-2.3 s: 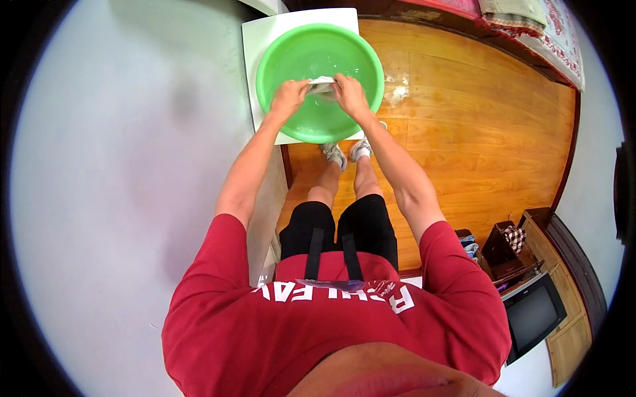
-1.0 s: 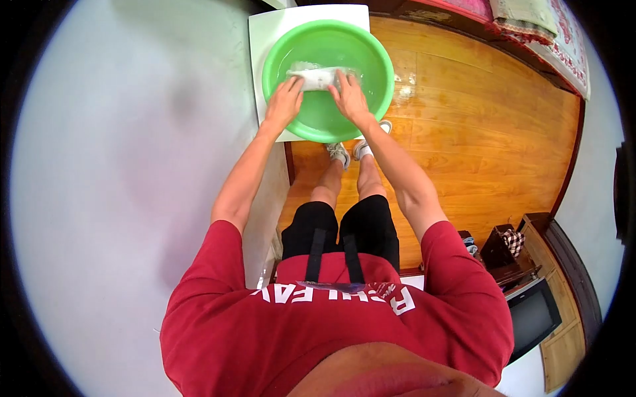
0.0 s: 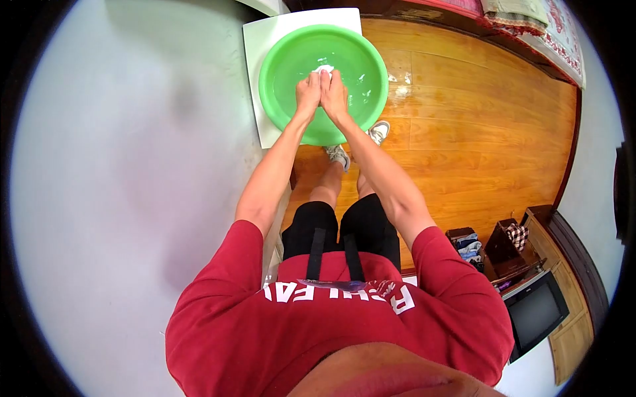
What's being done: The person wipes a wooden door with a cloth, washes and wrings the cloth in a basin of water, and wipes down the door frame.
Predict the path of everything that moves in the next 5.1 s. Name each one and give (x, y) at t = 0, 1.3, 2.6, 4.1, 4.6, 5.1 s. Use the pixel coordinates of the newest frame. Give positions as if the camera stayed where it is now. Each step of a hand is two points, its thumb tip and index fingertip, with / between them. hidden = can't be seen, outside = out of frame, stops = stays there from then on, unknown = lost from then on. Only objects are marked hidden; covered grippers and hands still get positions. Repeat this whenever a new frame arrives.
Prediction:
white cloth: (323, 71) (322, 92) (316, 73) (323, 92) (331, 88) (318, 88)
left hand: (313, 72)/(324, 79) (314, 86)/(312, 88) (296, 101)/(297, 97) (309, 78)/(309, 84) (311, 101)/(310, 99) (309, 80)/(318, 88)
right hand: (323, 72)/(326, 76) (329, 90)/(335, 89) (317, 96)/(313, 79) (337, 83)/(345, 87) (348, 91)/(347, 85) (323, 84)/(327, 90)

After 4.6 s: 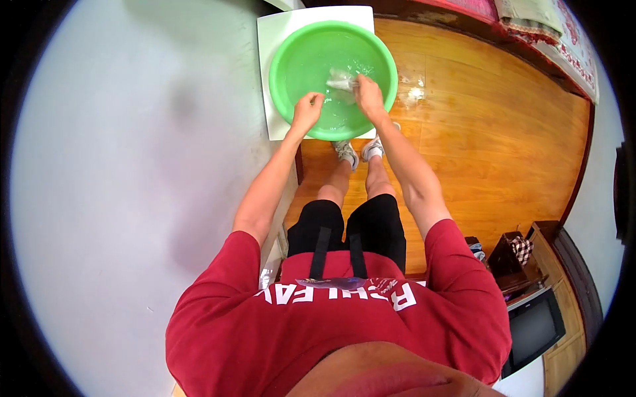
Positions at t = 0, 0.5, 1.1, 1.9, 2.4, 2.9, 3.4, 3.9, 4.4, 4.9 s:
white cloth: (342, 84) (328, 83) (335, 97) (332, 210) (339, 293) (322, 314) (265, 306) (212, 307) (181, 348) (168, 371)
left hand: (321, 96)/(320, 94) (320, 74)/(329, 83) (327, 72)/(326, 86) (336, 234)/(344, 231) (343, 303)/(343, 296) (318, 319)/(321, 313) (269, 308)/(272, 303) (213, 307)/(211, 305) (175, 343)/(168, 340) (167, 367)/(158, 366)
right hand: (359, 88)/(358, 82) (333, 79)/(337, 85) (345, 83)/(336, 90) (319, 192)/(319, 188) (337, 291)/(328, 287) (317, 319)/(304, 311) (263, 307)/(258, 306) (216, 309)/(211, 308) (184, 351)/(188, 357) (172, 376)/(178, 382)

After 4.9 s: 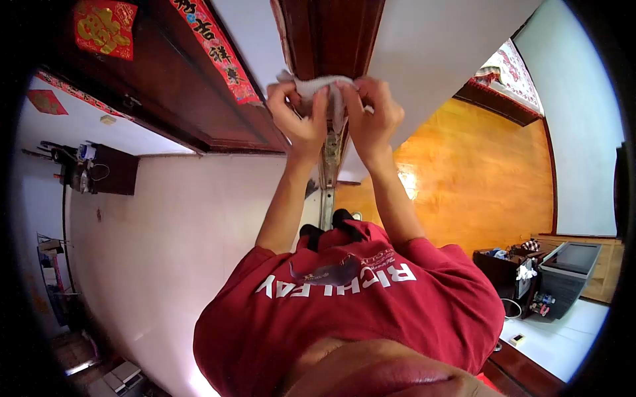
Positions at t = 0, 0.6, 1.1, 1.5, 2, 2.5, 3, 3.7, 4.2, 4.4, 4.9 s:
white cloth: (323, 90) (318, 29) (326, 81) (327, 126) (327, 91) (324, 145) (326, 113) (320, 138) (333, 146) (356, 127) (321, 94)
left hand: (325, 87)/(295, 84) (324, 25)/(275, 21) (324, 83)/(294, 80) (326, 125)/(304, 126) (325, 90)/(291, 90) (320, 150)/(311, 153) (324, 119)/(315, 132) (315, 141)/(313, 143) (334, 150)/(330, 152) (354, 131)/(348, 134) (311, 100)/(312, 115)
right hand: (344, 85)/(358, 86) (353, 32)/(371, 31) (350, 83)/(361, 83) (343, 125)/(352, 124) (343, 92)/(358, 87) (338, 146)/(343, 145) (344, 115)/(348, 112) (337, 139)/(342, 133) (346, 150)/(350, 147) (367, 134)/(372, 133) (338, 93)/(351, 89)

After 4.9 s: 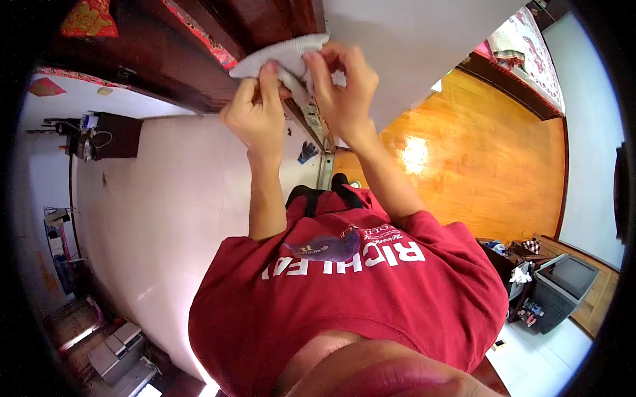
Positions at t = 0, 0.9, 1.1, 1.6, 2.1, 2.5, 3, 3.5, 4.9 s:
white cloth: (286, 60) (306, 102) (316, 124) (313, 101) (324, 110) (319, 109) (318, 122) (318, 123) (331, 141)
left hand: (274, 66)/(277, 83) (297, 105)/(291, 116) (310, 126)/(303, 132) (307, 108)/(298, 113) (315, 115)/(308, 122) (308, 111)/(302, 118) (311, 125)/(310, 135) (314, 127)/(312, 132) (331, 145)/(327, 147)
right hand: (306, 58)/(322, 53) (325, 101)/(332, 96) (330, 123)/(335, 121) (323, 103)/(336, 100) (331, 115)/(339, 116) (331, 113)/(338, 110) (324, 126)/(334, 123) (325, 128)/(332, 121) (334, 143)/(338, 140)

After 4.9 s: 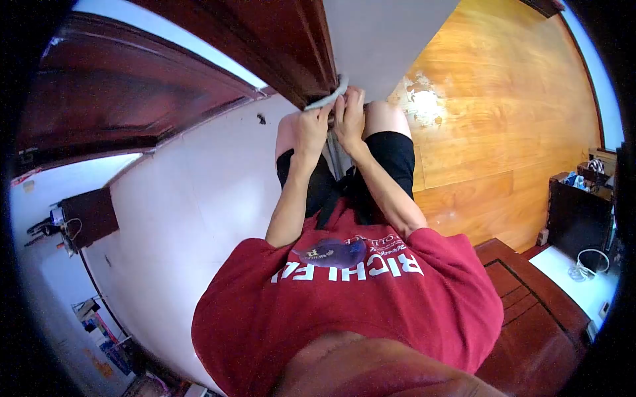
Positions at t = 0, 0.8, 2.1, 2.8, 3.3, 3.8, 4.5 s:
white cloth: (329, 97) (323, 97) (300, 73) (331, 115) (322, 104) (292, 39) hidden
left hand: (333, 102)/(327, 111) (322, 103)/(318, 110) (297, 69)/(291, 88) (329, 119)/(320, 127) (319, 105)/(311, 122) (288, 36)/(274, 73) unknown
right hand: (337, 98)/(342, 91) (333, 96)/(343, 97) (312, 70)/(330, 72) (335, 117)/(341, 114) (330, 98)/(340, 99) (317, 35)/(341, 43) unknown

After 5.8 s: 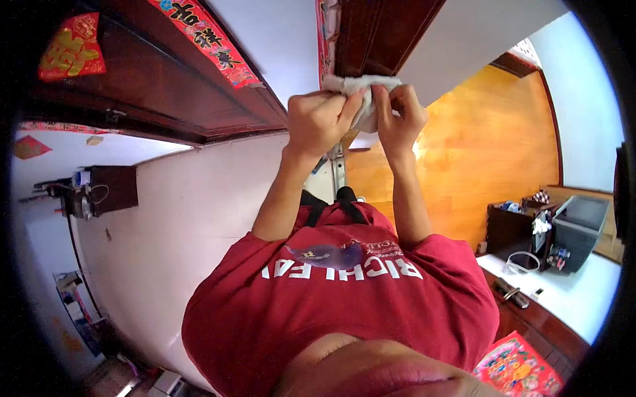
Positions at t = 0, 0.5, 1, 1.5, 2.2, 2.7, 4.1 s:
white cloth: (362, 94) (344, 98) (343, 105) (348, 103) (352, 110) (340, 134) (342, 136)
left hand: (359, 95)/(341, 111) (342, 87)/(325, 91) (348, 87)/(338, 95) (354, 86)/(351, 87) (350, 101)/(347, 99) (341, 129)/(332, 124) (344, 132)/(340, 130)
right hand: (375, 88)/(388, 100) (359, 103)/(364, 119) (352, 105)/(355, 119) (358, 112)/(362, 120) (360, 115)/(367, 125) (344, 142)/(348, 145) (343, 139)/(346, 146)

